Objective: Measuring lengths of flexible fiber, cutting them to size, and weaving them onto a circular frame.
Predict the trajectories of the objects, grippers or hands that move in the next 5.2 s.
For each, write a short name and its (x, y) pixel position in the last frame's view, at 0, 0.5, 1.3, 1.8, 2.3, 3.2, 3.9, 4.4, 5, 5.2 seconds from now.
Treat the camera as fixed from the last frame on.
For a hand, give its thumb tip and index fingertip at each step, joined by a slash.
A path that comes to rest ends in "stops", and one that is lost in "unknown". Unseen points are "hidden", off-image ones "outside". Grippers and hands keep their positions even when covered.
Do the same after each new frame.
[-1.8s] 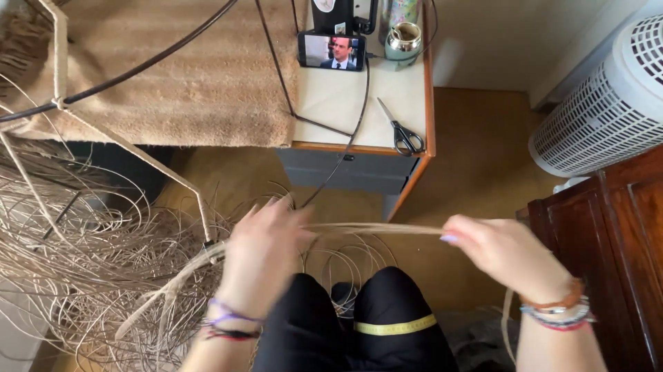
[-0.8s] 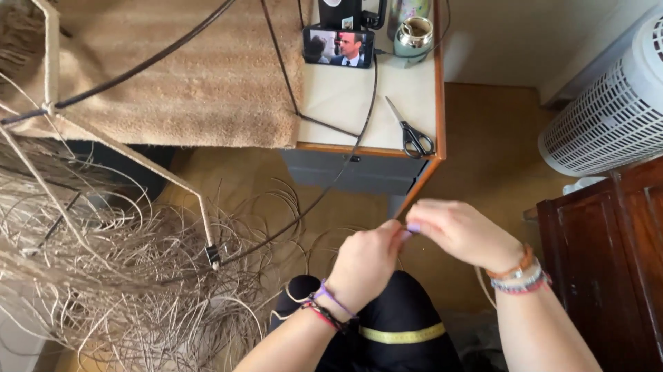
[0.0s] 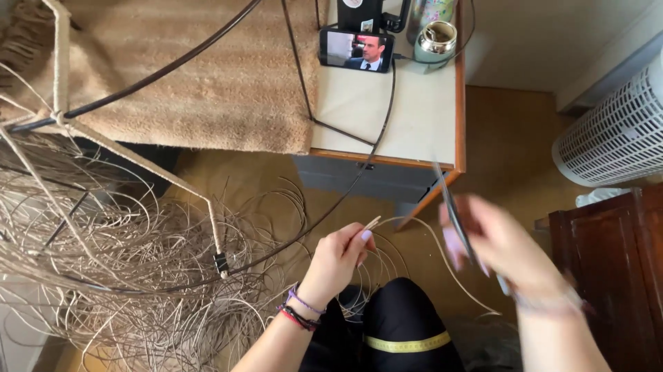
black-handled scissors: (454, 215) (446, 287) (435, 153) (427, 156) stops
bundle of tan fiber strands: (368, 228) (414, 268) (390, 248) (384, 239) (408, 247) (443, 284) (435, 270) (416, 258) (422, 253) (418, 250)
left hand: (364, 235)/(372, 251) (411, 278)/(410, 276) (389, 256)/(394, 276) (383, 247)/(396, 251) (407, 258)/(428, 260) (435, 297)/(433, 239) (388, 297)/(387, 245) (298, 265)/(296, 261) (323, 265)/(322, 258) (332, 265)/(332, 255)
right hand: (448, 229)/(443, 222) (442, 311)/(427, 299) (437, 175)/(453, 161) (412, 234)/(402, 257) (415, 297)/(408, 306) (454, 297)/(451, 290) (501, 285)/(506, 281) (532, 279)/(548, 277) (515, 272)/(525, 267) (506, 273)/(517, 270)

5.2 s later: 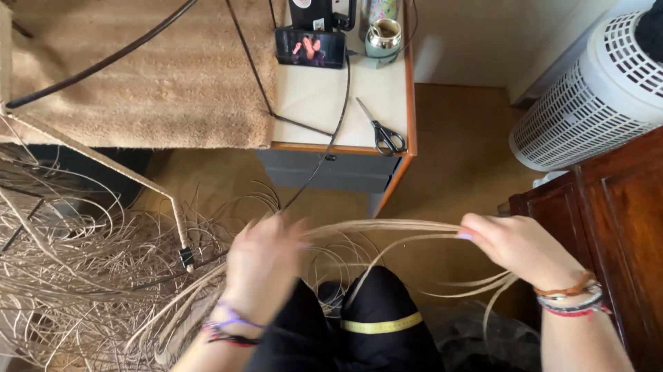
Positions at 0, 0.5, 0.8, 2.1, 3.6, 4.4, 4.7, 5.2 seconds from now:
bundle of tan fiber strands: (383, 225) (393, 232) (416, 244) (396, 244) (416, 234) (410, 241) (395, 243) (387, 244)
left hand: (305, 243)/(304, 234) (290, 250)/(284, 248) (417, 270)/(413, 217) (358, 253)/(359, 206) (402, 260)/(397, 237) (340, 259)/(339, 252) (321, 262)/(317, 259) (318, 253)/(312, 252)
right hand: (463, 241)/(472, 238) (493, 239)/(495, 234) (425, 257)/(431, 254) (443, 252)/(446, 248) (443, 249)/(453, 247) (475, 250)/(479, 252) (471, 249)/(473, 255) (458, 250)/(459, 252)

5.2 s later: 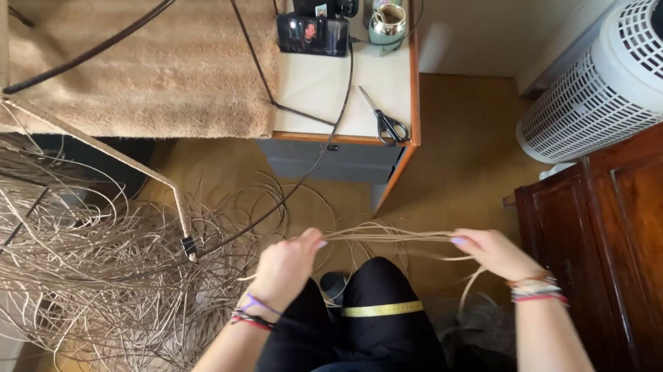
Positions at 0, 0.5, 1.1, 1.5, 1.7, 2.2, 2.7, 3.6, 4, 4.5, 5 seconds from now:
black-handled scissors: (383, 120) (383, 120) (383, 120) (383, 120) (383, 120) (383, 120) (383, 120) (383, 120) (383, 120) (380, 125) (425, 250)
bundle of tan fiber strands: (388, 235) (390, 202) (407, 225) (424, 246) (411, 238) (406, 253) (380, 229) (372, 227) (393, 205) (360, 202) (371, 205)
left hand: (318, 244)/(312, 242) (293, 249)/(285, 237) (300, 238)/(297, 233) (417, 264)/(413, 224) (355, 248)/(354, 240) (409, 274)/(402, 224) (300, 251)/(299, 227) (294, 255)/(291, 246) (390, 219)/(384, 207) (354, 211)/(362, 219) (360, 218)/(370, 226)
right hand: (460, 240)/(462, 243) (501, 237)/(505, 242) (516, 234)/(515, 236) (428, 256)/(439, 253) (460, 245)/(462, 245) (417, 253)/(424, 251) (459, 243)/(464, 245) (449, 227)/(457, 234) (396, 190)/(405, 194) (393, 149)/(400, 127) (441, 273)/(420, 276)

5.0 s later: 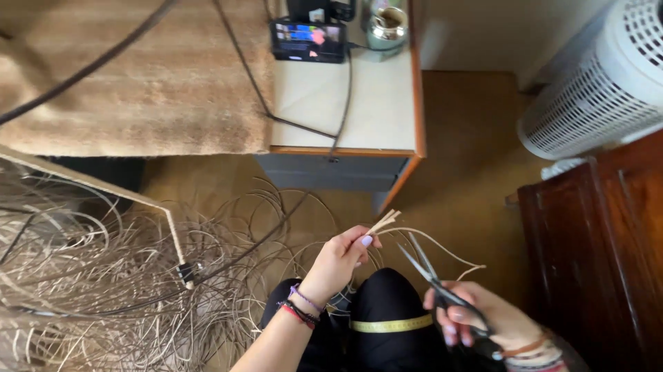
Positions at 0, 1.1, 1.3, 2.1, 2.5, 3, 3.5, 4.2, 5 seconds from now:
black-handled scissors: (440, 289) (418, 183) (398, 129) (385, 123) stops
yellow measuring tape: (392, 325) (392, 325) (392, 325) (392, 325) (392, 325) (392, 325) (392, 325) (403, 335) (396, 367)
bundle of tan fiber strands: (377, 226) (363, 235) (364, 233) (383, 204) (432, 239) (508, 260) (453, 241) (387, 247) (387, 247)
single long tan fiber strand: hidden hidden hidden hidden hidden hidden (548, 225) (407, 296) (410, 314)
left hand: (366, 241)/(377, 249) (356, 246)/(360, 267) (354, 247)/(358, 267) (381, 216)/(389, 231) (374, 230)/(381, 237) (381, 254)/(384, 245) (381, 244)/(395, 205) (389, 349)/(390, 340) outside
right hand: (456, 305)/(431, 303) (406, 210)/(416, 205) (402, 151)/(414, 139) (380, 281)/(386, 255) (503, 239)/(504, 229) (647, 227)/(655, 222) (553, 246)/(571, 210) (421, 318)/(407, 311) (432, 350)/(412, 339)

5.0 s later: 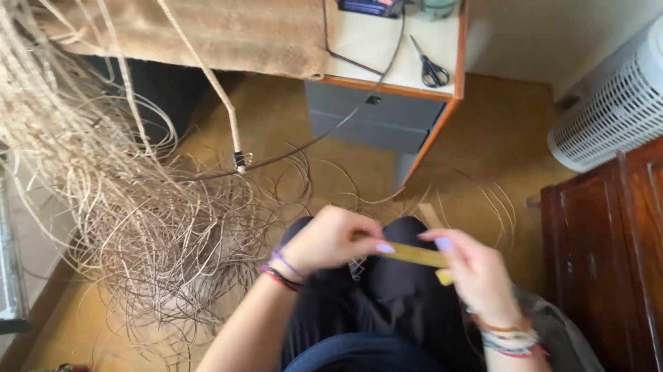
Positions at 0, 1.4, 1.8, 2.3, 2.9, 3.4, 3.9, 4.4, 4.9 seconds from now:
yellow measuring tape: (412, 254) (390, 238) (394, 241) (376, 223) (392, 249) (412, 239) (434, 256) (427, 239) (463, 275)
single long tan fiber strand: (430, 218) (396, 239) (394, 235) (379, 220) (388, 254) (412, 235) (357, 217) (427, 234) (463, 268)
left hand: (381, 249)/(377, 248) (383, 240)/(384, 236) (386, 236)/(388, 233) (325, 185)/(332, 183) (347, 215)/(331, 178) (350, 222)/(350, 221) (425, 247)/(431, 223) (345, 215)/(348, 214) (456, 270)/(455, 266)
right hand: (444, 246)/(428, 240) (412, 263)/(410, 262) (404, 260)/(401, 255) (431, 259)/(419, 252) (440, 265)/(429, 266) (476, 258)/(463, 259) (459, 262)/(449, 262) (518, 267)/(502, 265) (474, 277)/(461, 279)

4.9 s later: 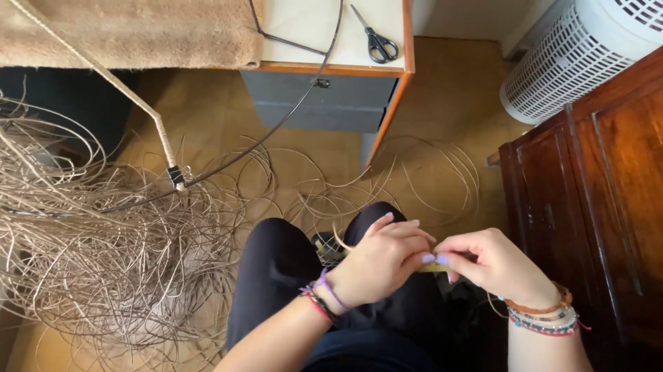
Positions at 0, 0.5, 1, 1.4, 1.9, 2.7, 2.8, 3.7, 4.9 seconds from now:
yellow measuring tape: (434, 265) (417, 256) (412, 253) (407, 255) (411, 287) (385, 308) stops
single long tan fiber strand: (434, 255) (416, 249) (412, 246) (407, 248) (411, 276) (398, 217) (392, 207) (362, 209) (360, 219)
left hand: (426, 262)/(425, 257) (363, 249)/(367, 249) (344, 242)/(346, 244) (344, 244)/(346, 246) (348, 284)/(349, 281) (394, 224)/(396, 227) (389, 216)/(391, 217) (337, 199)/(337, 188) (315, 238)/(298, 186)
right hand: (446, 261)/(434, 265) (474, 256)/(464, 259) (481, 256)/(472, 260) (478, 260)/(463, 250) (475, 275)/(463, 269) (405, 228)/(390, 225) (394, 224)/(375, 227) (391, 226)/(377, 222) (427, 216)/(419, 214)

